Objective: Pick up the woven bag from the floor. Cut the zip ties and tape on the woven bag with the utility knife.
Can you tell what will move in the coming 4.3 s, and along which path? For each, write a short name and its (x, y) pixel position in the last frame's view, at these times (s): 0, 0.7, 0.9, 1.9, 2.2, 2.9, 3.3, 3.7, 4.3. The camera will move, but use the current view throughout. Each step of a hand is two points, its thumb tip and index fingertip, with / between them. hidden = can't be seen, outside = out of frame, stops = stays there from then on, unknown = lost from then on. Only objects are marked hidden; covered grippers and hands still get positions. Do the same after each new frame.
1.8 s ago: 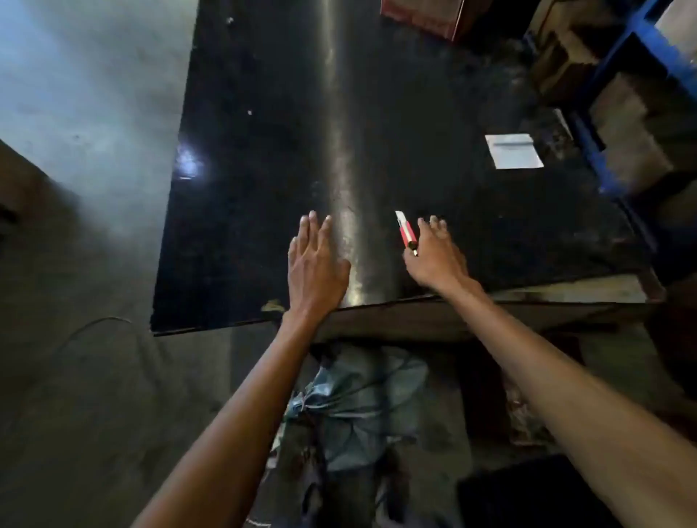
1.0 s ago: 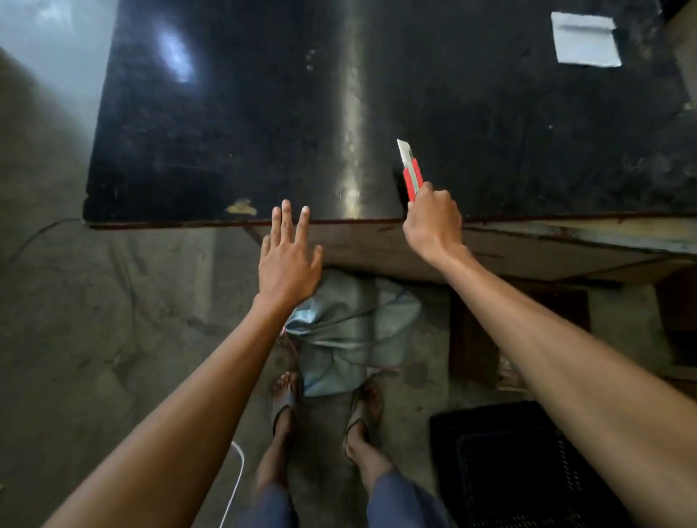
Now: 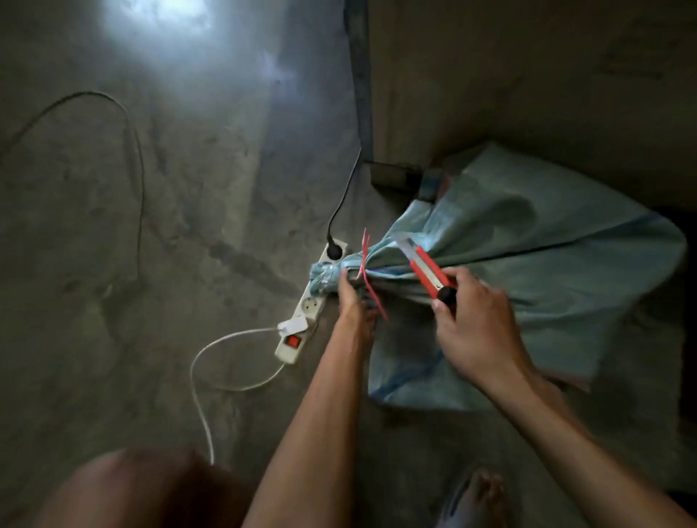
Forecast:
red utility knife: (429, 272) (620, 220) outside outside (674, 333) (691, 343) (677, 330) outside outside
green striped woven bag: (512, 267) (503, 228) (544, 230) (500, 282) (494, 286) (496, 284) (495, 284) (498, 287) (503, 280)
red zip tie: (365, 269) (475, 164) (626, 203) (618, 172) (621, 176) (645, 199) (625, 202) (644, 224) (649, 188)
left hand: (349, 264)/(388, 289) (478, 181)/(510, 172) (636, 212)/(622, 200) (692, 121)/(653, 88) (670, 129)/(637, 86) (682, 148)/(651, 101) (657, 143)/(624, 108) (695, 149)/(666, 133) (647, 137)/(619, 138)
right hand: (435, 301)/(438, 277) (551, 254)/(619, 249) (696, 254)/outside (679, 329)/outside (638, 339)/(671, 312) (648, 339)/(691, 322) (636, 325)/(686, 317) (659, 327)/outside (689, 293)/outside

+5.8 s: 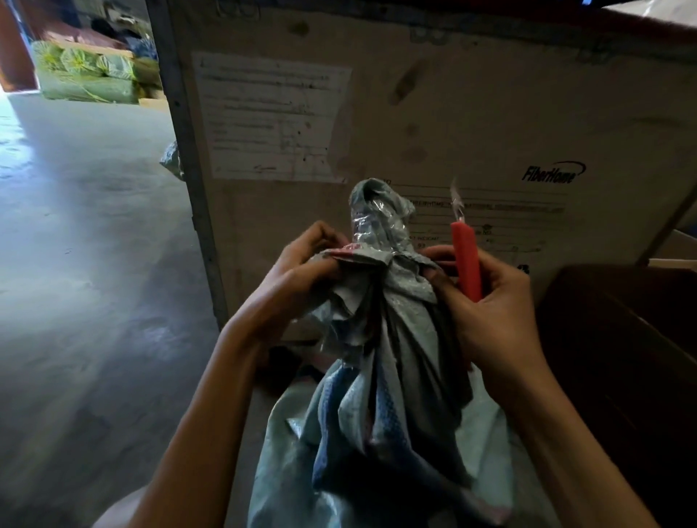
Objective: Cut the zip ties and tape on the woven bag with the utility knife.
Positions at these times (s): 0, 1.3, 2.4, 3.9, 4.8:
red utility knife: (466, 256) (429, 258) (464, 264) (438, 286) (490, 272)
green striped woven bag: (381, 403) (379, 396) (395, 415) (385, 427) (382, 424)
left hand: (353, 273)/(348, 265) (367, 216)/(361, 243) (409, 257)/(398, 251) (331, 261)/(350, 249) (353, 244)/(318, 223)
right hand: (422, 267)/(422, 256) (420, 265)/(418, 274) (438, 265)/(440, 256) (410, 301)/(400, 293) (438, 278)/(444, 269)

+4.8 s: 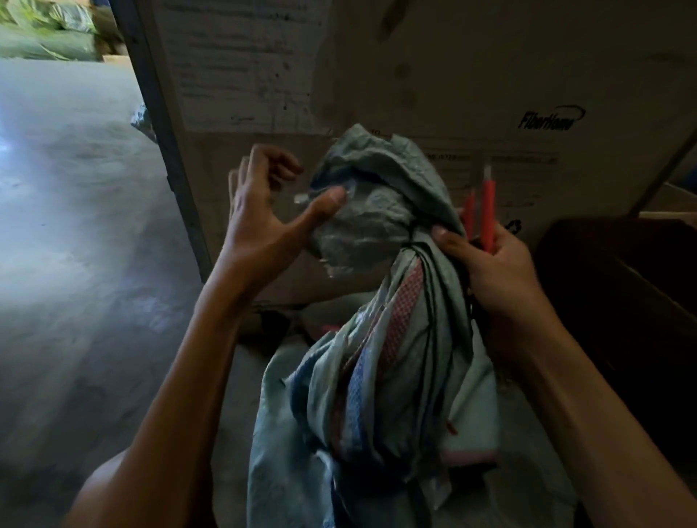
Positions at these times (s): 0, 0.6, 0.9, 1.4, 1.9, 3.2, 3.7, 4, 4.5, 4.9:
red utility knife: (485, 220) (477, 218) (429, 244) (496, 194) (494, 263) (468, 217) (543, 204) (578, 219) (455, 240) (453, 246)
green striped woven bag: (376, 376) (370, 383) (367, 386) (373, 366) (384, 375) (384, 369) (386, 369) (376, 360) (378, 357) (358, 341)
left hand: (340, 193)/(302, 173) (356, 223)/(343, 250) (368, 238)/(366, 251) (345, 200)/(324, 211) (373, 276)/(375, 280) (320, 204)/(365, 241) (406, 269)/(387, 304) (362, 264)/(338, 275) (350, 224)/(345, 246) (311, 211)/(324, 237)
right hand: (431, 228)/(437, 220) (408, 244)/(424, 238) (387, 256)/(400, 257) (444, 216)/(442, 223) (438, 256)/(434, 258) (397, 280)/(421, 205) (496, 217)/(496, 227) (540, 238)/(532, 229) (402, 241)/(415, 259) (404, 239)/(420, 268)

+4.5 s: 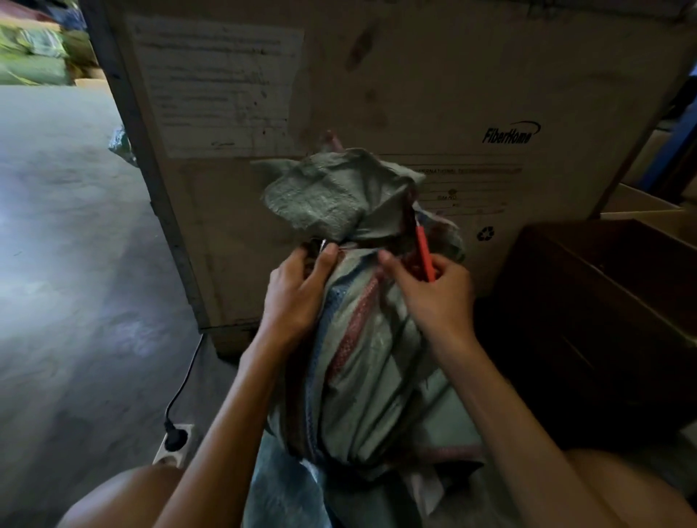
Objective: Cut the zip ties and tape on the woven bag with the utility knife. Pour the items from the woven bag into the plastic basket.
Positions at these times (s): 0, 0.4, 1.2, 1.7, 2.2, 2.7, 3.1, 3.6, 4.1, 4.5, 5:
red utility knife: (425, 253) (424, 258) (461, 290) (551, 340) outside stops
green striped woven bag: (365, 365) (346, 351) (345, 366) (360, 407) (369, 427) (366, 419) (384, 370) (389, 369) (362, 375) (364, 367) (366, 372)
left hand: (331, 240)/(328, 261) (294, 230)/(307, 254) (293, 242)/(289, 259) (341, 296)/(300, 288) (371, 308)/(342, 299) (385, 328)/(359, 291) (357, 304)/(330, 301) (358, 269)/(341, 325) (272, 277)/(276, 292) (276, 266)/(293, 273) (340, 288)/(358, 315)
right hand: (381, 254)/(394, 269) (383, 251)/(399, 278) (427, 300)/(450, 319) (521, 326)/(535, 335) outside (411, 296)/(423, 285) (512, 226)/(512, 241) (412, 286)/(421, 324) (477, 296)/(467, 285) (473, 322)/(438, 336) (408, 317)/(392, 314)

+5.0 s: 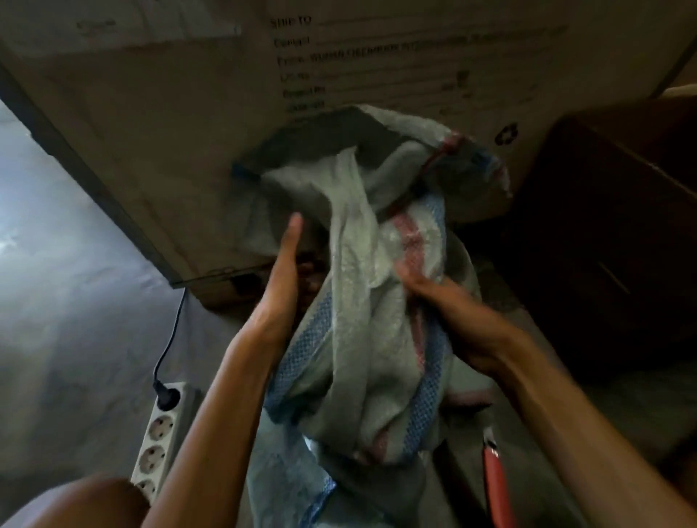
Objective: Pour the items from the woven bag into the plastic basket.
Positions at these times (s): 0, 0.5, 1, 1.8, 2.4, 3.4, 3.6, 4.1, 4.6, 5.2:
green striped woven bag: (359, 321) (438, 99) hidden outside outside outside outside outside outside outside
left hand: (311, 231)/(339, 264) outside unknown
right hand: (398, 269)/(379, 262) outside unknown

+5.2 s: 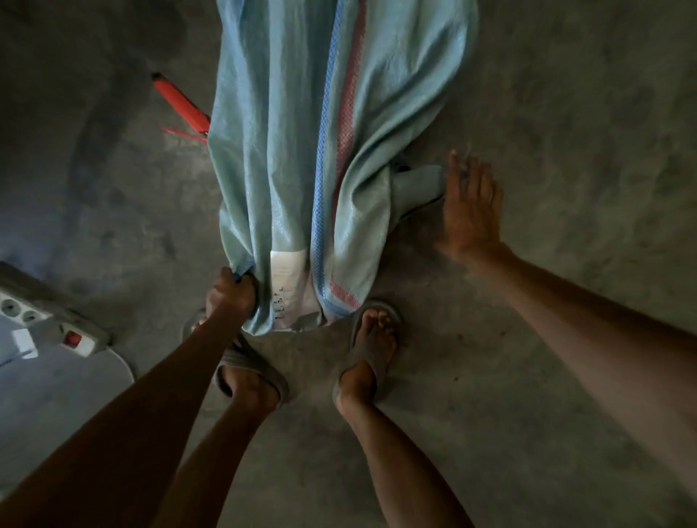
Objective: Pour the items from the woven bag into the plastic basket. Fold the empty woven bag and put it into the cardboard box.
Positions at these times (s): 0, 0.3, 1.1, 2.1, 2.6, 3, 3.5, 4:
right hand: (432, 242)/(460, 159) (492, 174)/(496, 195) unknown

